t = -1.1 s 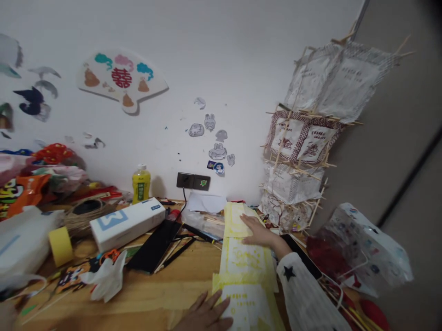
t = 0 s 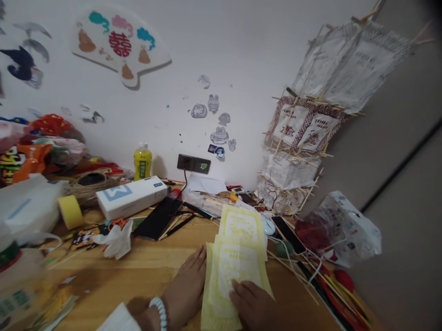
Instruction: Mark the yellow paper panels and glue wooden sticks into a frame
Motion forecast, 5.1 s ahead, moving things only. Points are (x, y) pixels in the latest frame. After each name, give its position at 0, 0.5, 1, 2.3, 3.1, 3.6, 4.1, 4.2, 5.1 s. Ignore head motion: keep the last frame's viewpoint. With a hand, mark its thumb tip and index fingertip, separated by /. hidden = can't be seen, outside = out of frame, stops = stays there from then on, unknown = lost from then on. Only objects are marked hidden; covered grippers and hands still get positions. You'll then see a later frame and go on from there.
yellow-bordered paper panel: (238, 273) (217, 272) (214, 273) (205, 281) (205, 284) (210, 277) (222, 279) (221, 278) (212, 282)
yellow-bordered paper panel: (214, 308) (199, 295) hidden hidden hidden (176, 306) (186, 300) (186, 301) (178, 308)
left hand: (211, 284)/(220, 254) (198, 240)/(211, 240) unknown
right hand: (235, 310)/(227, 294) (230, 291)/(218, 276) (216, 240)/(212, 227) (197, 231)/(194, 231) (194, 232)/(194, 232) (201, 232)/(204, 232) (203, 236)/(204, 236) (200, 236)/(200, 237) (196, 234)/(197, 235)

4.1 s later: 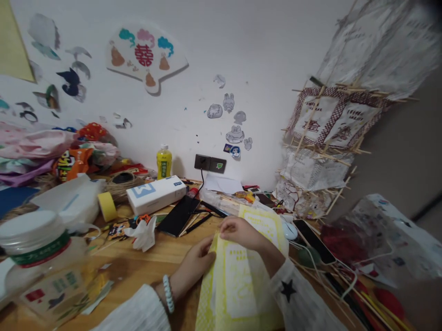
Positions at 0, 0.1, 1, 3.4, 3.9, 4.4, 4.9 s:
yellow-bordered paper panel: (264, 228) (264, 228) (264, 228) (264, 239) (301, 235) (238, 264) (232, 261)
yellow-bordered paper panel: (240, 280) (240, 279) (231, 282) (216, 255) (218, 254) hidden hidden
yellow-bordered paper panel: (207, 299) (206, 300) (200, 307) hidden hidden hidden hidden
left hand: (223, 255)/(229, 238) (224, 253)/(230, 239) (218, 239)/(223, 238) (213, 239)/(213, 239) (214, 239)/(216, 237) unknown
right hand: (221, 235)/(222, 235) (217, 235)/(218, 235) (214, 232)/(215, 234) (266, 218)/(262, 211) (281, 220)/(278, 223) (231, 228)/(232, 227) (229, 231)/(231, 231)

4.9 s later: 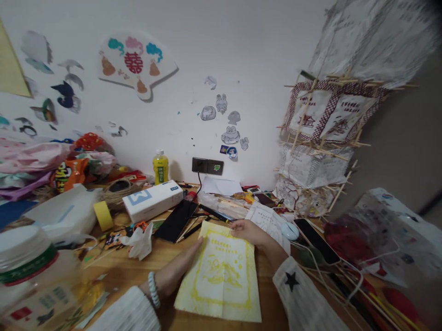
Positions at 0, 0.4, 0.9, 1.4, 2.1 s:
yellow-bordered paper panel: (222, 270) (216, 257) (207, 234) (208, 229) (213, 229)
left hand: (208, 238)/(221, 246) (209, 243)/(212, 235) (195, 227)/(194, 217) (194, 231)/(195, 225) (202, 238)/(201, 235)
right hand: (227, 235)/(229, 234) (230, 226)/(230, 225) (224, 228)/(223, 218) (223, 227)/(223, 217) (223, 228)/(221, 222)

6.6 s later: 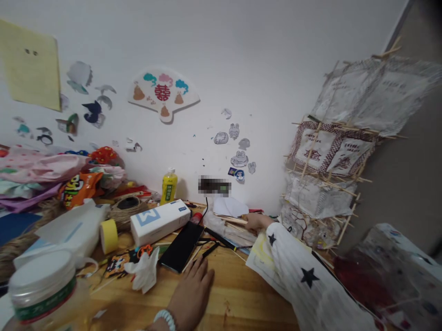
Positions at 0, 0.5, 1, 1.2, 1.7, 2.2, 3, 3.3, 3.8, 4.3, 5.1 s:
bundle of wooden sticks: (236, 222) (251, 224) (268, 226) (262, 223) (213, 225) (217, 254) (235, 288) (234, 288) (235, 289) (235, 289) (232, 286)
left hand: (200, 283)/(213, 272) (200, 283)/(213, 272) (212, 283)/(221, 271) (235, 281)/(238, 263) (233, 221)/(235, 232) (231, 260)/(230, 265) (247, 287)/(265, 302) (243, 285)/(255, 281) (247, 293)/(257, 291) (253, 292)/(249, 298) (246, 281)/(245, 280)

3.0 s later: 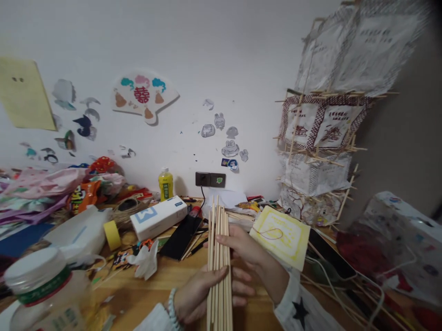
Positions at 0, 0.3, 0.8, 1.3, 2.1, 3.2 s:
left hand: (231, 266)/(249, 279) (231, 265)/(242, 261) (233, 272)/(244, 269) (238, 270)/(238, 276) (233, 262)/(236, 261) (235, 258)/(233, 257)
right hand: (214, 235)/(212, 237) (216, 232)/(217, 239) (218, 236)/(219, 241) (218, 234)/(216, 234) (219, 235)/(221, 249) (224, 254)/(222, 262)

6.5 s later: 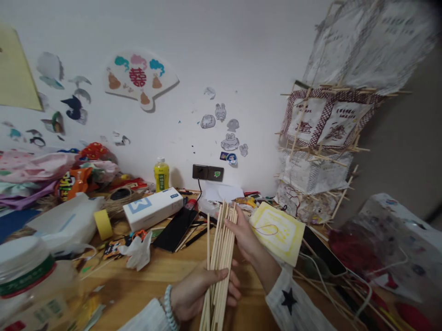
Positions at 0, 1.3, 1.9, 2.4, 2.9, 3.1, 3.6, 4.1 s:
right hand: (224, 219)/(228, 205) (227, 219)/(229, 212) (227, 217)/(226, 213) (228, 213)/(222, 213) (233, 211)/(231, 206) (234, 212)/(232, 210) (231, 212)/(225, 213) (232, 210)/(227, 210)

